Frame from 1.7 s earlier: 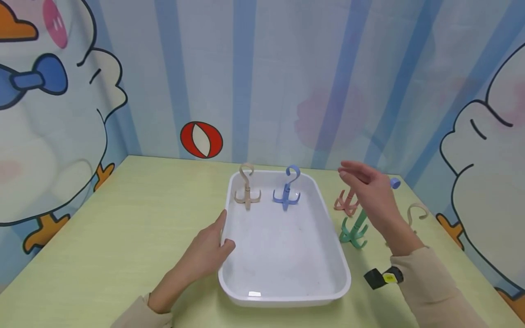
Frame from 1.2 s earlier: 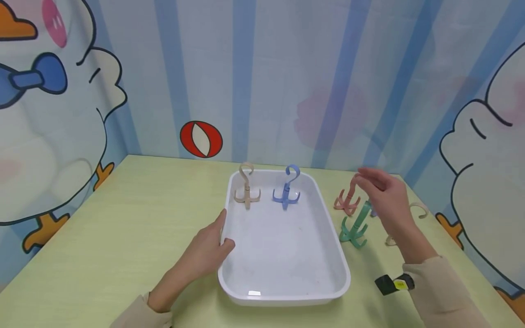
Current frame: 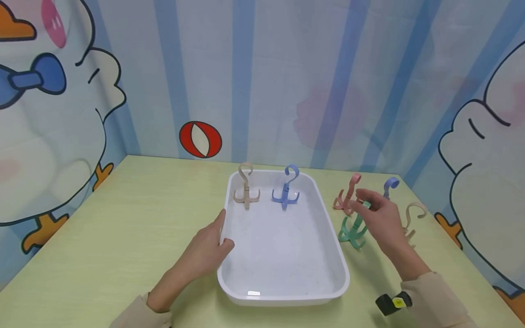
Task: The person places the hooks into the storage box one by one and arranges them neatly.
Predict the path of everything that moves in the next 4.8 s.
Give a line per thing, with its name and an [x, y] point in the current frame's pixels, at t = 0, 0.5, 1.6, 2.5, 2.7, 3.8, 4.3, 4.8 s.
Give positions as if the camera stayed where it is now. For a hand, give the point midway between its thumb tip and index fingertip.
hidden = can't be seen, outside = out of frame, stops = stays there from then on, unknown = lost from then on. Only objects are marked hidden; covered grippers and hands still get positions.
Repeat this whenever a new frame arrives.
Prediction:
green plastic hook: [355, 228] [355, 228] [352, 229] [354, 225] [355, 223] [356, 207] [349, 204] [336, 205]
right hand: [345, 192] [345, 194] [343, 197] [349, 190] [350, 188] [351, 175] [343, 171] [330, 169]

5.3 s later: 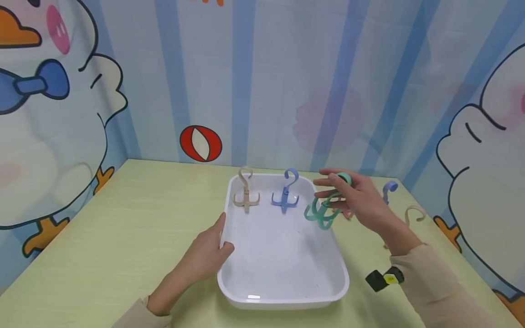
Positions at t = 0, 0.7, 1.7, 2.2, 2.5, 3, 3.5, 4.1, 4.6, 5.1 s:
green plastic hook: [324, 208] [308, 212] [287, 215] [280, 217] [275, 217] [268, 218] [263, 218] [257, 218] [251, 220] [246, 222]
right hand: [317, 174] [300, 178] [279, 182] [269, 185] [264, 185] [257, 187] [252, 187] [246, 188] [241, 190] [237, 192]

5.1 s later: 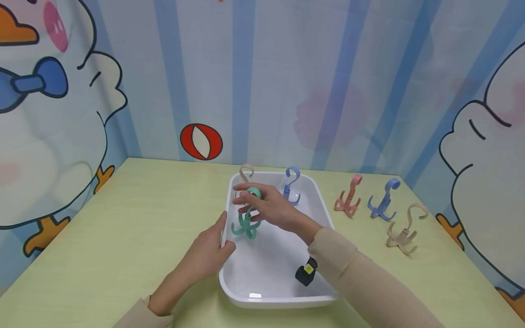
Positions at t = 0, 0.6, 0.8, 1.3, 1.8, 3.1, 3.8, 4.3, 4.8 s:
right hand: [238, 191] [237, 192] [236, 193] [235, 196] [242, 191] [296, 181] [321, 184] [343, 187] [362, 185]

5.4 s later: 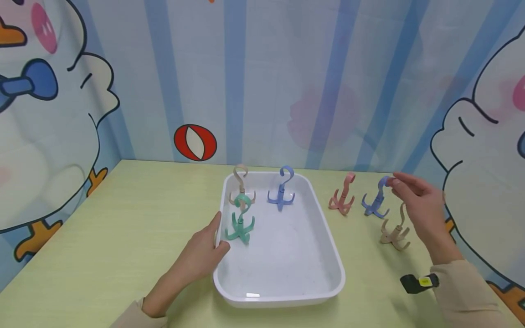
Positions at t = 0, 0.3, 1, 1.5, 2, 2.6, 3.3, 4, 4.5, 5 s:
beige plastic hook: [398, 231] [398, 231] [398, 231] [397, 230] [394, 230] [387, 228] [379, 227] [372, 225] [365, 224] [359, 225]
right hand: [380, 178] [395, 178] [392, 189] [389, 197] [386, 196] [380, 193] [371, 191] [365, 188] [358, 187] [353, 185]

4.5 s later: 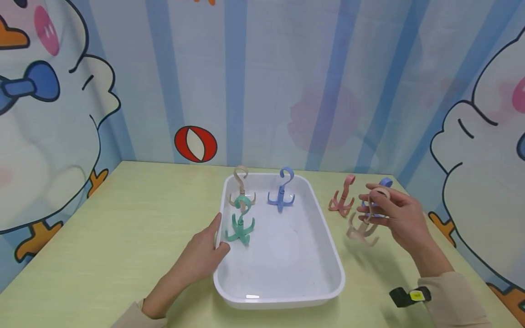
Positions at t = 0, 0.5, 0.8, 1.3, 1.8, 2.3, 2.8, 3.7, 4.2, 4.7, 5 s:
beige plastic hook: [364, 225] [359, 225] [355, 225] [345, 225] [333, 223] [320, 220] [305, 217] [281, 216] [283, 221] stops
right hand: [358, 188] [352, 187] [350, 186] [342, 185] [329, 184] [313, 184] [298, 181] [274, 182] [275, 188] [278, 191] [278, 193]

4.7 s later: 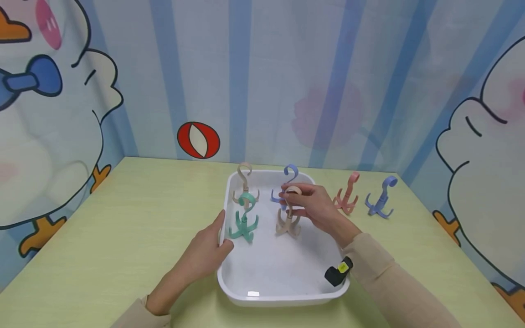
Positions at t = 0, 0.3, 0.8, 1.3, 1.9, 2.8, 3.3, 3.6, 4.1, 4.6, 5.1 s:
right hand: [281, 189] [281, 190] [286, 179] [298, 167] [321, 161] [354, 168] [352, 172] [345, 173] [343, 171] [339, 172] [339, 169]

